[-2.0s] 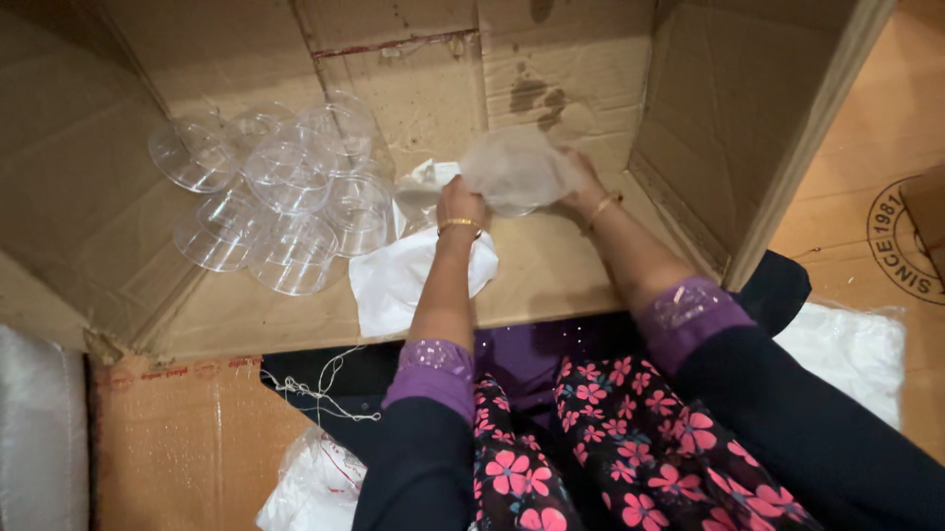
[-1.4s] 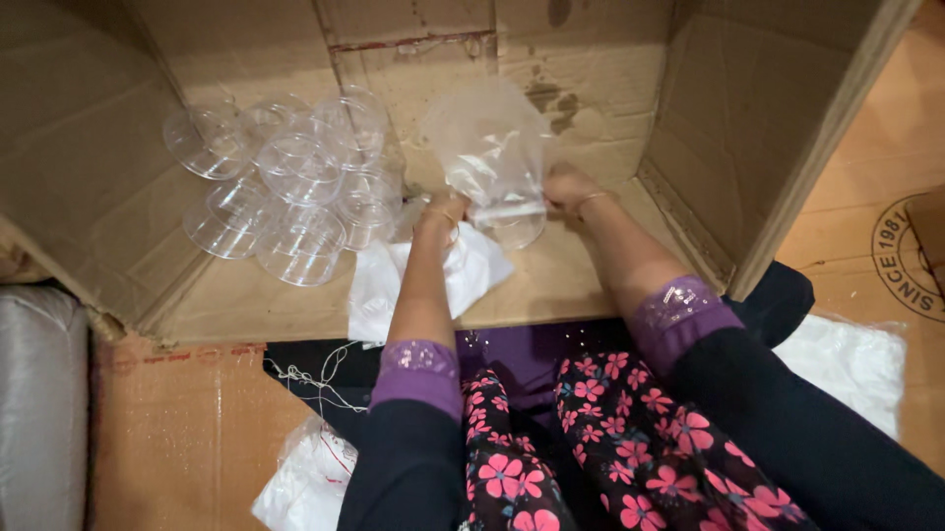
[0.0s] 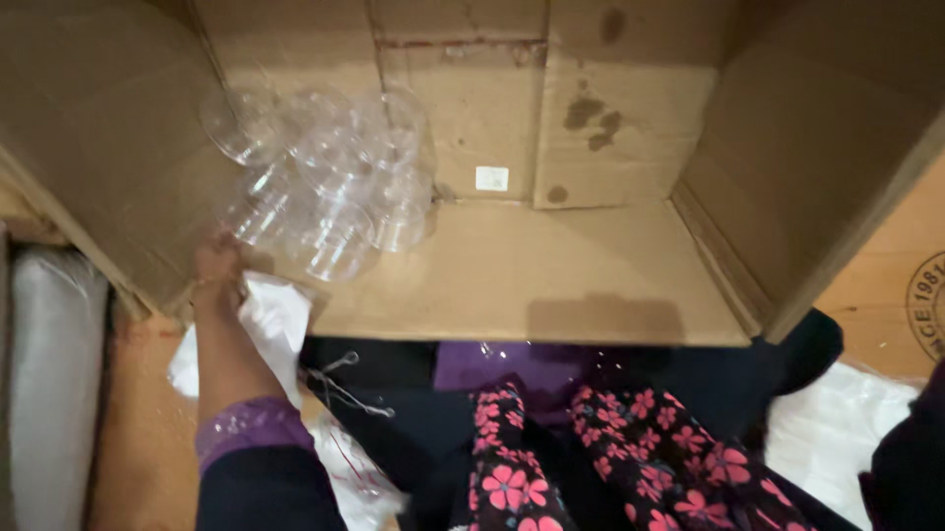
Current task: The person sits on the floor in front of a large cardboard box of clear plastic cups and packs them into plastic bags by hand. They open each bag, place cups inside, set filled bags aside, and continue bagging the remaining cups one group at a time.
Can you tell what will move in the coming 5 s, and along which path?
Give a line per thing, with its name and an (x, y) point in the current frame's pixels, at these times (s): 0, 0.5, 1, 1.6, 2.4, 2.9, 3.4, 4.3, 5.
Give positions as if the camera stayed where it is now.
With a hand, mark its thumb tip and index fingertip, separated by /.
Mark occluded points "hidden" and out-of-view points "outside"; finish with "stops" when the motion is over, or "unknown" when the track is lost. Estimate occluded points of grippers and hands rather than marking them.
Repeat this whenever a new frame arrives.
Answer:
bundle of white plastic bags: (248, 339) (256, 327) (249, 335) (272, 327) (310, 321) (246, 326) (262, 328) (343, 395) (327, 311)
clear plastic cup: (244, 125) (244, 125) (244, 125) (244, 125) (244, 125) (244, 125) (304, 174) (407, 257) (409, 279)
clear plastic cup: (320, 128) (320, 128) (320, 128) (362, 134) (434, 135) (434, 135) (434, 135) (434, 135) (446, 111)
clear plastic cup: (340, 162) (340, 162) (340, 162) (416, 148) (496, 143) (495, 135) (532, 254) (485, 262) (488, 270)
clear plastic cup: (399, 211) (399, 211) (420, 206) (469, 219) (492, 228) stops
clear plastic cup: (332, 240) (332, 240) (332, 240) (384, 236) (418, 230) stops
clear plastic cup: (261, 204) (261, 204) (294, 212) (335, 208) (405, 207) (405, 207) (405, 207) (405, 207) (414, 198)
clear plastic cup: (388, 128) (388, 128) (388, 128) (432, 123) (541, 197) stops
left hand: (236, 230)/(236, 230) (241, 207)/(256, 201) (259, 214)/(248, 182) (317, 213)/(328, 193) (355, 197)/(348, 175) (320, 227)/(296, 185) (312, 199)/(288, 160) (416, 314)/(398, 268) (386, 199)/(394, 169)

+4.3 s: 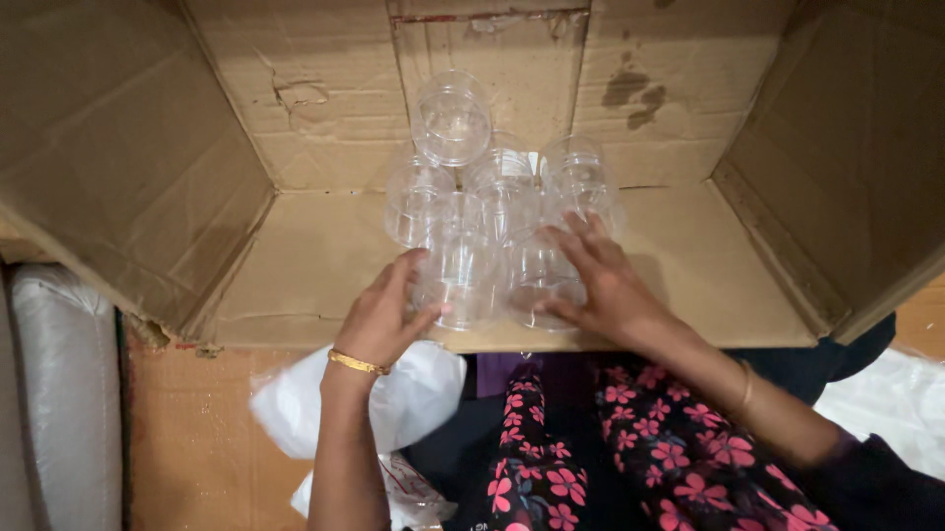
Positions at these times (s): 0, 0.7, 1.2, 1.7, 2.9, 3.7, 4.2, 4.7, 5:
bundle of white plastic bags: (369, 398) (339, 303) (391, 339) (469, 349) (504, 386) (480, 374) (516, 319) (523, 316) (546, 315)
clear plastic cup: (452, 119) (465, 88) (501, 301) hidden (511, 282) (554, 321) outside hidden hidden
thin clear plastic bag: hidden hidden hidden hidden (512, 354) (576, 350) outside hidden hidden
left hand: (439, 309)/(416, 260) (393, 181)/(399, 147) (308, 228)/(307, 210) (379, 245)/(377, 200) (440, 328)/(421, 335) (497, 285)/(497, 279) (513, 250)/(507, 210) (507, 238)/(517, 226) (529, 249)/(538, 232)
right hand: (549, 304)/(557, 220) (475, 107)/(503, 26) (503, 309)/(512, 250) (457, 312)/(458, 294) (613, 300)/(595, 316) (582, 286)/(566, 287) outside outside (572, 261)/(565, 243)

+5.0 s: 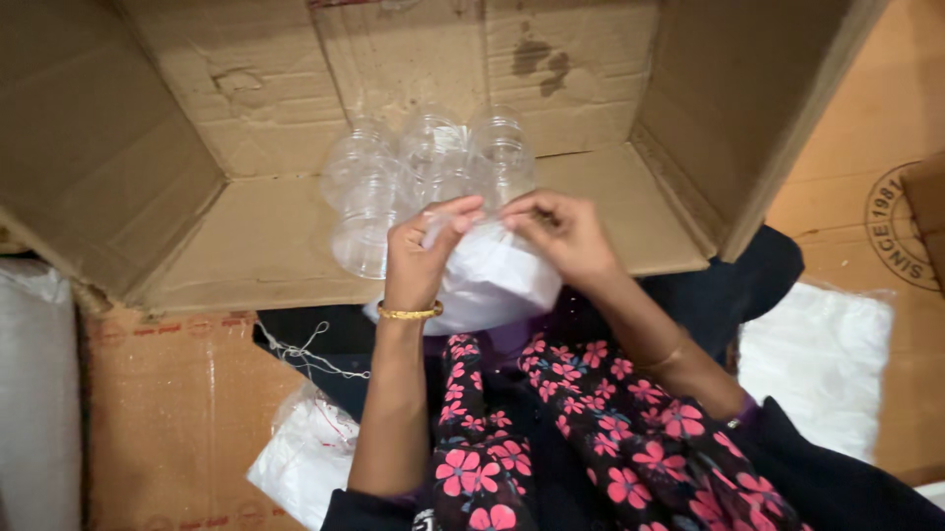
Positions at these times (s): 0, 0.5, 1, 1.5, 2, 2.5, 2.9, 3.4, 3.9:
bundle of white plastic bags: (487, 280) (480, 303) (481, 297) (503, 327) (490, 311) (521, 283) (527, 275) (539, 277) (508, 292)
clear plastic cup: (461, 189) (461, 189) (461, 189) (523, 267) (580, 284) (861, 211) hidden hidden hidden
thin clear plastic bag: hidden (487, 279) (502, 272) (582, 260) (602, 288) (862, 212) hidden hidden hidden
left hand: (465, 217)/(475, 203) (423, 231)/(438, 244) (425, 226)/(416, 225) (472, 245)/(482, 240) (498, 222)/(498, 232) (506, 218)/(510, 201) (501, 203)/(520, 199) (528, 210)/(524, 199) (439, 210)/(453, 222)
right hand: (505, 226)/(501, 212) (533, 227)/(532, 254) (534, 195)/(528, 190) (571, 232)/(565, 230) (593, 215)/(553, 241) outside outside (558, 207)/(554, 206) (597, 180)/(588, 228)

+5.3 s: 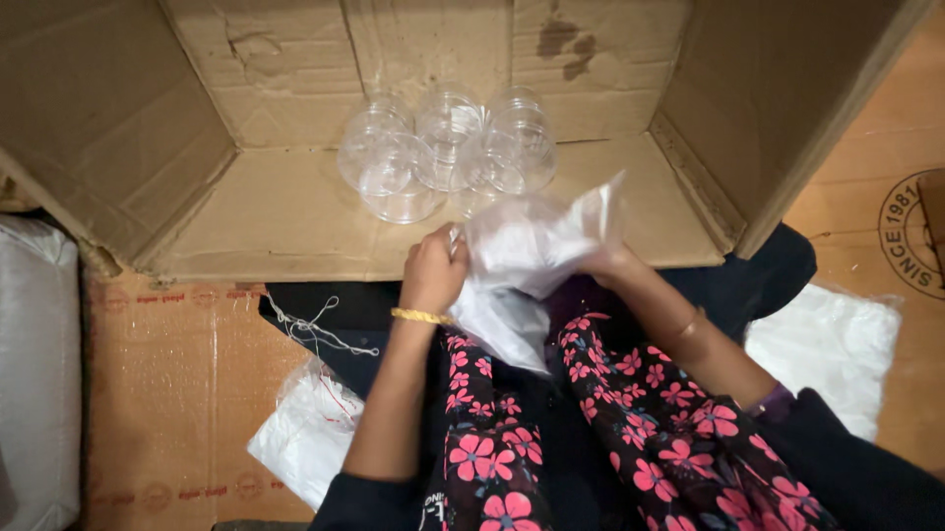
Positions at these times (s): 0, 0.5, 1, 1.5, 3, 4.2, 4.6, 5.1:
bundle of white plastic bags: (499, 317) (523, 260) (530, 256) (542, 274) stops
clear plastic cup: (520, 243) (827, 219) hidden hidden hidden hidden hidden hidden
clear plastic cup: (490, 170) (490, 170) (490, 170) (490, 170) (541, 197) (941, 152) hidden hidden
thin clear plastic bag: (543, 239) (848, 207) hidden hidden hidden hidden hidden hidden
thin clear plastic bag: hidden hidden hidden (530, 222) (542, 231) (938, 143) hidden hidden
thin clear plastic bag: hidden hidden hidden hidden hidden (524, 207) (530, 201) (533, 186)
left hand: (464, 232)/(462, 222) (484, 123)/(498, 125) (481, 127)/(503, 133) (523, 183)/(516, 148) (489, 180)/(494, 172) (505, 126)/(514, 117) (480, 113)/(512, 120) (485, 113)/(513, 110)
right hand: (547, 239)/(541, 226) outside/(883, 121) outside (558, 198)/(553, 193) (583, 171)/(577, 164) outside outside (560, 141)/(550, 129)

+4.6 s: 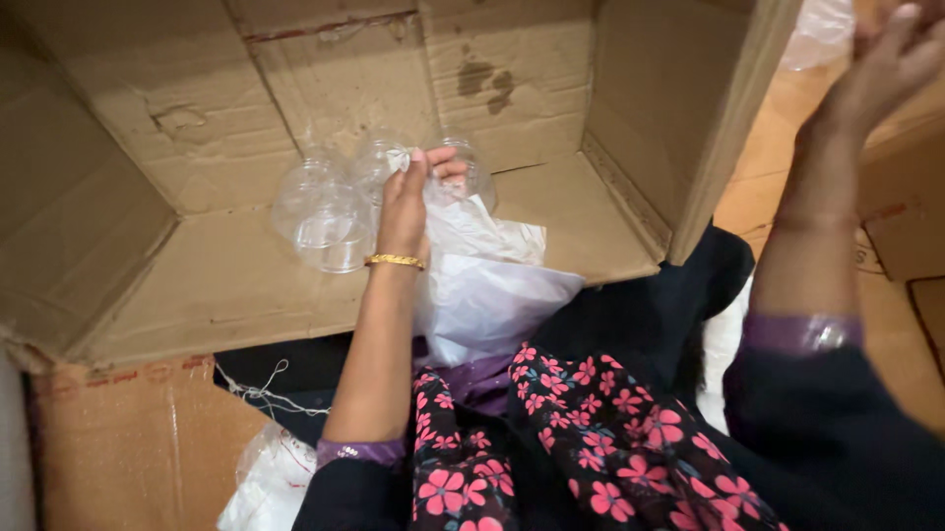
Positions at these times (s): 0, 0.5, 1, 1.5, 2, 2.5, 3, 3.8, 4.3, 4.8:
clear plastic cup: (462, 174) (462, 174) (462, 174) (462, 174) (462, 174) (462, 174) (480, 192) (528, 225) (793, 162) hidden
thin clear plastic bag: (480, 229) (479, 215) (480, 219) (479, 219) (472, 220) (488, 242) (498, 223) (540, 239) (805, 161) hidden
left hand: (417, 152)/(452, 153) (420, 153)/(449, 145) (463, 182)/(456, 168) (446, 169)/(452, 162) (434, 170)/(448, 178) (443, 212)/(433, 221) (446, 186)/(444, 169) (506, 155)/(500, 151) (488, 162)/(497, 164) (482, 158)/(492, 144)
right hand: outside (498, 169)/(488, 158) (504, 203)/(508, 167) (494, 186)/(488, 176) (496, 156)/(492, 162) (567, 179)/(554, 186) (509, 159)/(500, 155) (529, 163)/(508, 169) (883, 87)/(882, 99) (733, 64)/(750, 31)

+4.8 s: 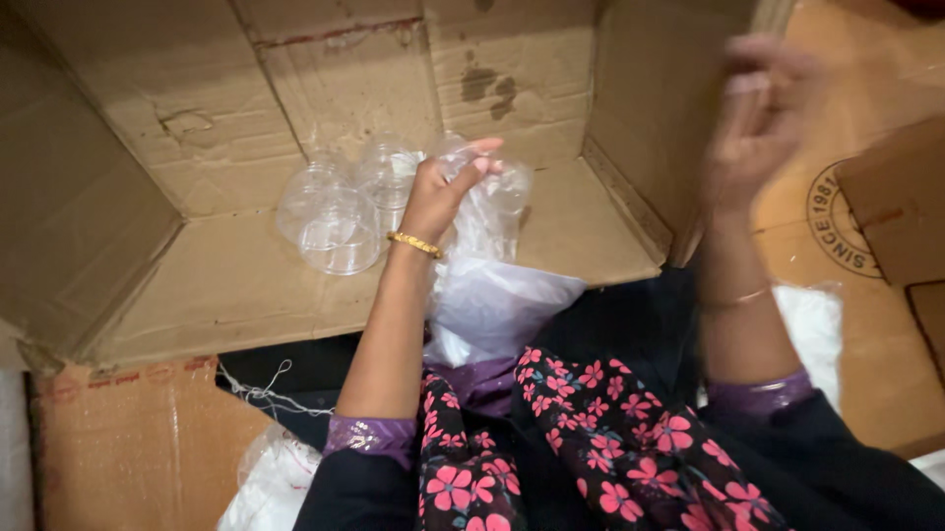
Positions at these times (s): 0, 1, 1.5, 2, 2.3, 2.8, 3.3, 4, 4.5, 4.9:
clear plastic cup: (340, 233) (347, 225) (436, 221) (464, 197) (496, 220) (846, 122) hidden hidden hidden hidden
thin clear plastic bag: (484, 218) (380, 266) (443, 246) (499, 175) (544, 219) (859, 102) hidden hidden hidden hidden
thin clear plastic bag: hidden hidden hidden hidden hidden (472, 290) (521, 279) (484, 281) (508, 287) (436, 210)
left hand: (484, 164)/(494, 150) (319, 234)/(303, 222) (395, 207)/(408, 182) (391, 171)/(383, 175) (416, 134)/(411, 129) (463, 145)/(480, 143) (475, 148)/(488, 143) (474, 169)/(478, 150) (432, 223)/(442, 229) (374, 184)/(365, 190)
right hand: (733, 74)/(749, 43) (391, 195)/(380, 189) (464, 183)/(469, 190) (462, 186)/(457, 187) (495, 184)/(480, 181) (905, 97)/(905, 84) unknown

